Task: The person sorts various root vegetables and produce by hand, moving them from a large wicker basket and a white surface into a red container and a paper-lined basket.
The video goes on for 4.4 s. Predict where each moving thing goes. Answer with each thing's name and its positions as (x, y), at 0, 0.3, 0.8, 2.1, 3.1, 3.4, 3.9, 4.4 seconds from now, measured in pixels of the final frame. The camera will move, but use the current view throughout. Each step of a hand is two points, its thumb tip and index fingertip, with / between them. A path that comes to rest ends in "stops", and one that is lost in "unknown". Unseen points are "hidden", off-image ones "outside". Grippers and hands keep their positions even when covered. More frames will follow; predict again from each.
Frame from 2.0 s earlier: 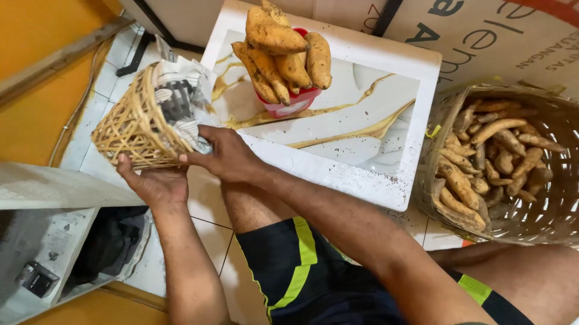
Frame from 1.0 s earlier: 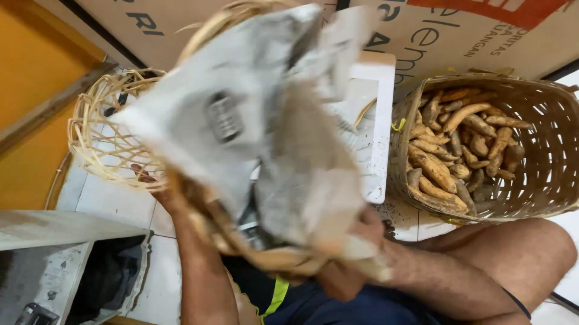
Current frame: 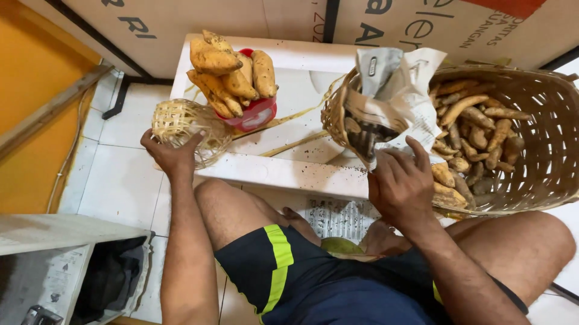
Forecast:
medium woven bamboo basket: (357, 113) (334, 134) (332, 140) (325, 150) (323, 135) (328, 132) (324, 126) (317, 125)
crumpled newspaper sheet: (394, 104) (356, 120) (336, 126) (341, 115) (382, 120) (373, 118) (369, 115) (357, 107)
left hand: (201, 134)/(152, 128) (203, 145)/(146, 136) (284, 145)/(280, 138) (304, 162)/(298, 154) (304, 160)/(294, 153) (304, 160)/(294, 151) (302, 161)/(291, 152) (296, 164)/(276, 140)
right hand: (376, 159)/(374, 155) (354, 166)/(349, 161) (352, 175)/(346, 156) (325, 165)/(325, 159) (448, 142)/(458, 144) (411, 164)/(421, 155) (414, 150)/(417, 141) (382, 143)/(388, 137)

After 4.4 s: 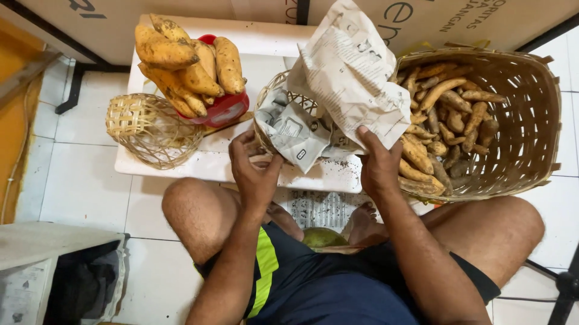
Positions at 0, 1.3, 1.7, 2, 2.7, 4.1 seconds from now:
medium woven bamboo basket: (294, 116) (315, 129) (315, 129) (315, 129) hidden hidden
crumpled newspaper sheet: (337, 95) (344, 110) (333, 119) (333, 118) (359, 111) (332, 113)
left hand: (275, 157)/(252, 133) (265, 140)/(272, 132) (237, 157)/(225, 147) (259, 154)/(238, 153) (311, 108)/(319, 77) (228, 123)/(211, 123)
right hand: (363, 132)/(368, 125) (370, 154)/(368, 149) (372, 154)/(371, 153) (376, 152)/(371, 154) (374, 154)/(372, 163) (385, 159)/(387, 148)

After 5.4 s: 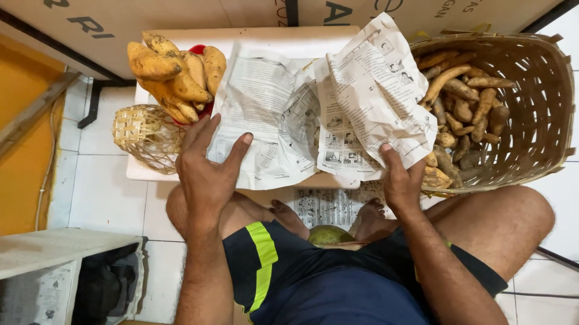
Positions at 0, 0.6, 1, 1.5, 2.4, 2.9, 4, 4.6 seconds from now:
crumpled newspaper sheet: (321, 113) (323, 112) (321, 110) (334, 119) (329, 125) (330, 122) (334, 125) (315, 123)
left hand: (251, 139)/(219, 119) (309, 177)/(277, 177) (316, 164)/(312, 167) (311, 161)/(292, 157) (306, 162)/(289, 155) (305, 154)/(288, 144) (311, 160)/(295, 141) (300, 165)/(299, 157)
right hand: (385, 149)/(387, 141) (380, 153)/(379, 146) (373, 155)/(374, 147) (413, 158)/(416, 153) (324, 155)/(326, 136) (318, 158)/(322, 155) (327, 155)/(327, 134) (325, 136)/(325, 120)

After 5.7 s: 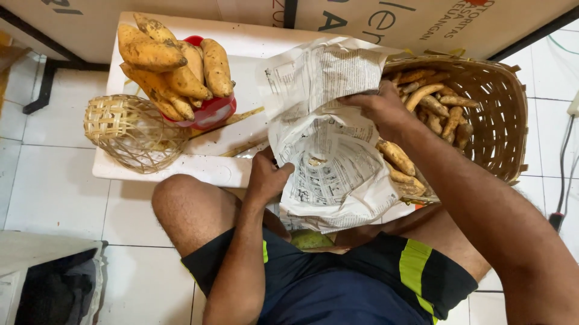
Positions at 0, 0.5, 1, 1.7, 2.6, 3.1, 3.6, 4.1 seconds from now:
crumpled newspaper sheet: (327, 140) (333, 141) (332, 141) (331, 147) (328, 152) (327, 158) (331, 165) (331, 169)
left hand: (289, 169)/(291, 166) (297, 153)/(289, 142) (284, 139)/(284, 128) (280, 136)/(283, 159) (278, 139)/(276, 167) (282, 138)/(282, 150) (272, 144)/(269, 148) (304, 140)/(305, 128)
right hand: (338, 101)/(347, 98) (338, 102)/(344, 96) (338, 102)/(345, 94) (344, 107)/(350, 101) (353, 89)/(375, 64) (338, 136)/(331, 110) (334, 134)/(333, 120) (334, 133)/(326, 113)

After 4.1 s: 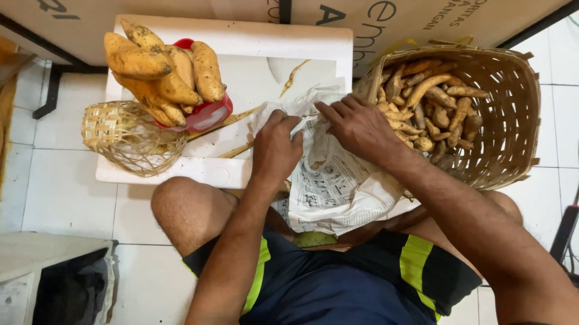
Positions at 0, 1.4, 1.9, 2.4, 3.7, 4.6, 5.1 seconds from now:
medium woven bamboo basket: (317, 162) hidden hidden (323, 153) stops
crumpled newspaper sheet: (327, 162) (330, 147) (331, 144) (323, 139) (320, 146) stops
left hand: (299, 135)/(299, 122) (295, 136)/(288, 138) (330, 151)/(331, 153) (325, 147)/(321, 147) (320, 156)/(312, 163) (320, 153)/(311, 160) (312, 159)/(305, 160)
right hand: (329, 126)/(320, 106) (317, 186)/(339, 173) (321, 171)/(332, 158) (332, 165)/(340, 162) (327, 158)/(331, 152) (333, 150)/(342, 152) (333, 168)/(345, 166)

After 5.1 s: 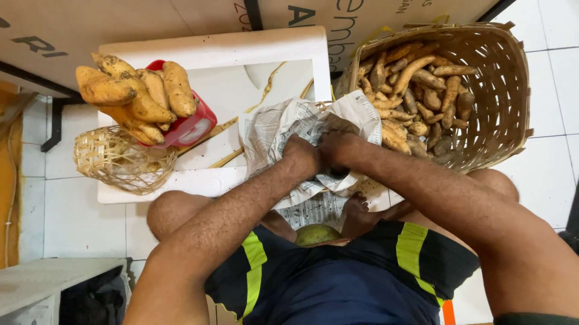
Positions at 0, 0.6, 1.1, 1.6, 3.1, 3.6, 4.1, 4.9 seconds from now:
medium woven bamboo basket: (314, 148) (315, 152) (308, 154) (296, 148) hidden hidden hidden (277, 149)
crumpled newspaper sheet: (310, 144) (313, 149) (303, 150) (285, 146) (274, 143) (273, 143) (273, 143) (270, 153)
left hand: (305, 160)/(299, 162) (315, 163)/(304, 165) (311, 156)/(302, 160) (294, 152)/(291, 133) (275, 142)/(276, 149) (271, 155)/(269, 155) (275, 152)/(274, 151) (238, 145)/(224, 144)
right hand: (325, 166)/(338, 162) (328, 177)/(343, 168) (321, 191)/(338, 177) (308, 181)/(315, 159) (304, 174)/(308, 159) (303, 173)/(308, 159) (303, 172)/(310, 158) (289, 172)/(294, 159)

